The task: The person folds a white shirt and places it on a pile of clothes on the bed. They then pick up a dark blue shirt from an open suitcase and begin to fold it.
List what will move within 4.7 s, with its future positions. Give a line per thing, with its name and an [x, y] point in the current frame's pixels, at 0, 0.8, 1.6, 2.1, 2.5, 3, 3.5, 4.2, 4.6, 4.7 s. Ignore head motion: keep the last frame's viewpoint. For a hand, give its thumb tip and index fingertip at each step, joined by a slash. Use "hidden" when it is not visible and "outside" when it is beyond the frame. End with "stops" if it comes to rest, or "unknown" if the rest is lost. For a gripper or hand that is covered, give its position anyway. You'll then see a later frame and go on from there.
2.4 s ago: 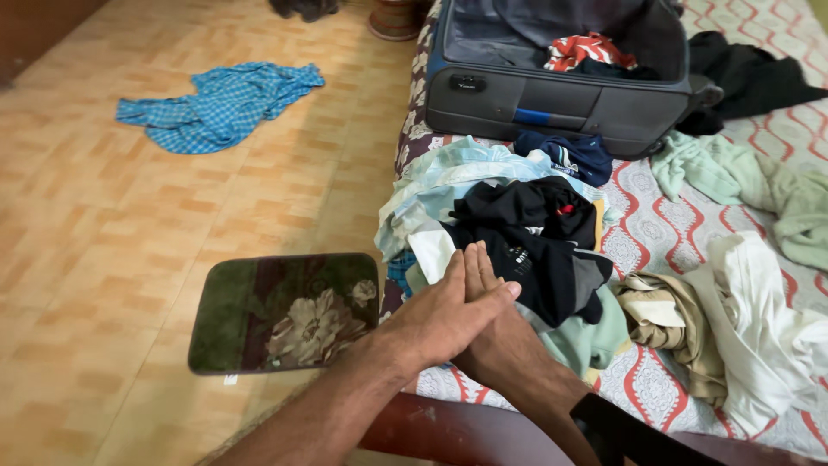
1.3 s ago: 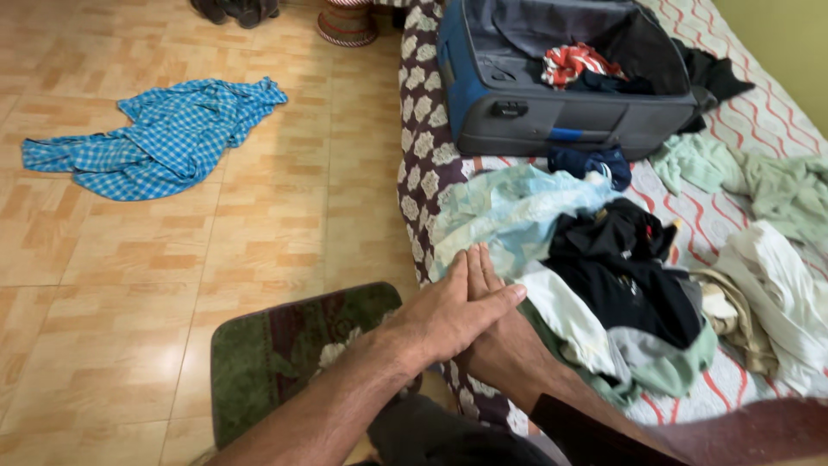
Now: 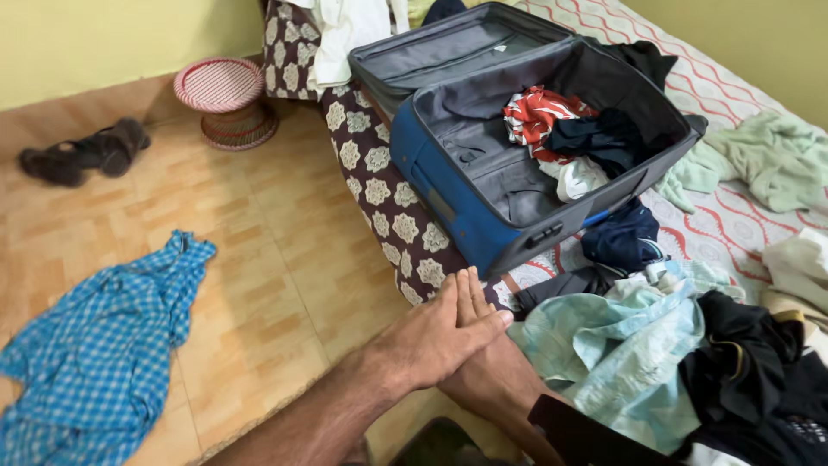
dark blue dotted shirt: [599, 137] [599, 137] [599, 137] [599, 137] [599, 137] [599, 137] [599, 137] [599, 137] [586, 142] [579, 135]
left hand: [503, 319]/[454, 282] [469, 136]/[436, 140] [498, 91]/[484, 110] [477, 61]/[471, 107] [482, 65]/[478, 112] [503, 76]/[486, 119] [515, 93]/[500, 125] [500, 103]/[485, 130] [497, 105]/[478, 130] [499, 103]/[478, 128]
right hand: [433, 358]/[437, 302] [419, 193]/[437, 141] [449, 153]/[470, 113] [440, 103]/[488, 103] [443, 98]/[491, 101] [463, 108]/[506, 110] [478, 111]/[511, 119] [537, 128]/[569, 137] [565, 135]/[567, 151] [571, 132]/[563, 140]

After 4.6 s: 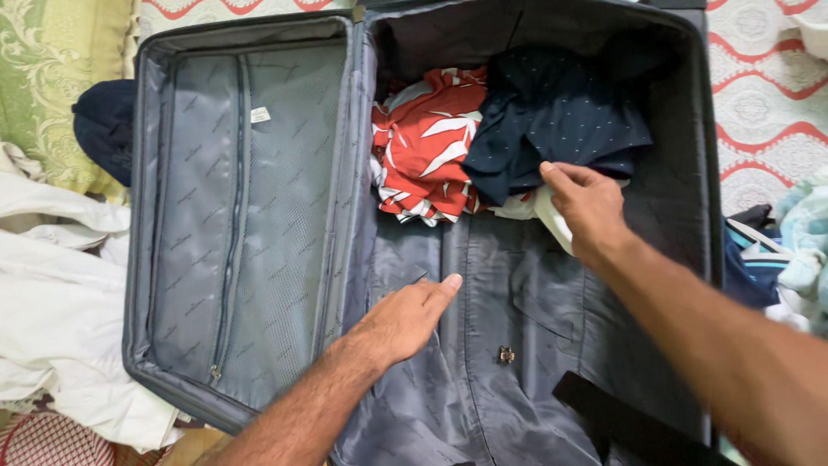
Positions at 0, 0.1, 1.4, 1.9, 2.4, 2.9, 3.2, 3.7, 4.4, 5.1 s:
dark blue dotted shirt: [556, 122] [551, 135] [463, 353] [498, 454] outside outside outside outside outside outside
left hand: [452, 280]/[442, 301] [454, 280]/[441, 302] [449, 388]/[426, 372] outside [497, 450]/[408, 352] outside/[646, 376] outside/[564, 393] outside outside [478, 351]/[481, 361]
right hand: [546, 169]/[551, 167] [565, 173]/[551, 179] [534, 407]/[511, 393] [496, 417]/[531, 361] outside/[549, 401] outside outside outside [519, 454]/[549, 387] outside

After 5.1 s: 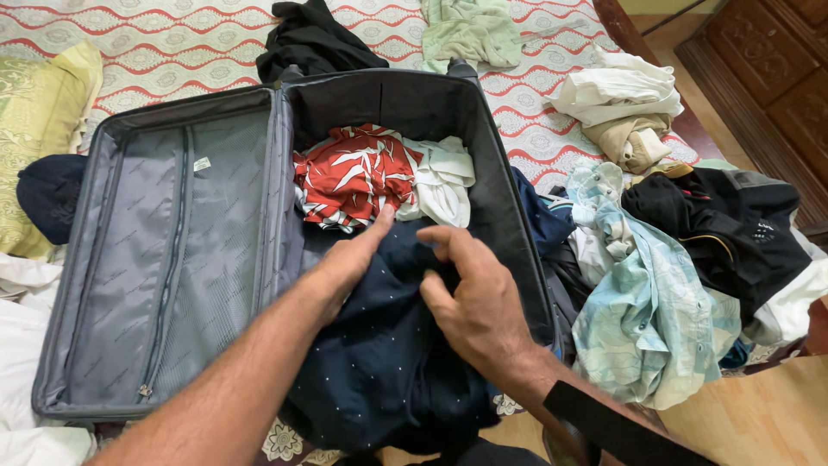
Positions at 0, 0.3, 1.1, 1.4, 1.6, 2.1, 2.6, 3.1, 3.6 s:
dark blue dotted shirt: [386, 343] [369, 352] [359, 273] [328, 266] [325, 251] [333, 248] [339, 294] [361, 297] [355, 285]
left hand: [387, 209]/[397, 253] [388, 231]/[395, 241] [299, 124]/[322, 131] [246, 109]/[276, 109] [216, 96]/[245, 91] [250, 98]/[290, 106] [327, 212]/[329, 233] [398, 134]/[387, 211] [378, 151]/[396, 130]
right hand: [429, 273]/[427, 234] [401, 293]/[388, 255] [405, 240]/[407, 217] [437, 261]/[428, 260] [482, 236]/[482, 227] [425, 187]/[435, 164] [421, 210]/[411, 208] [393, 206]/[384, 190] [467, 155]/[416, 172]

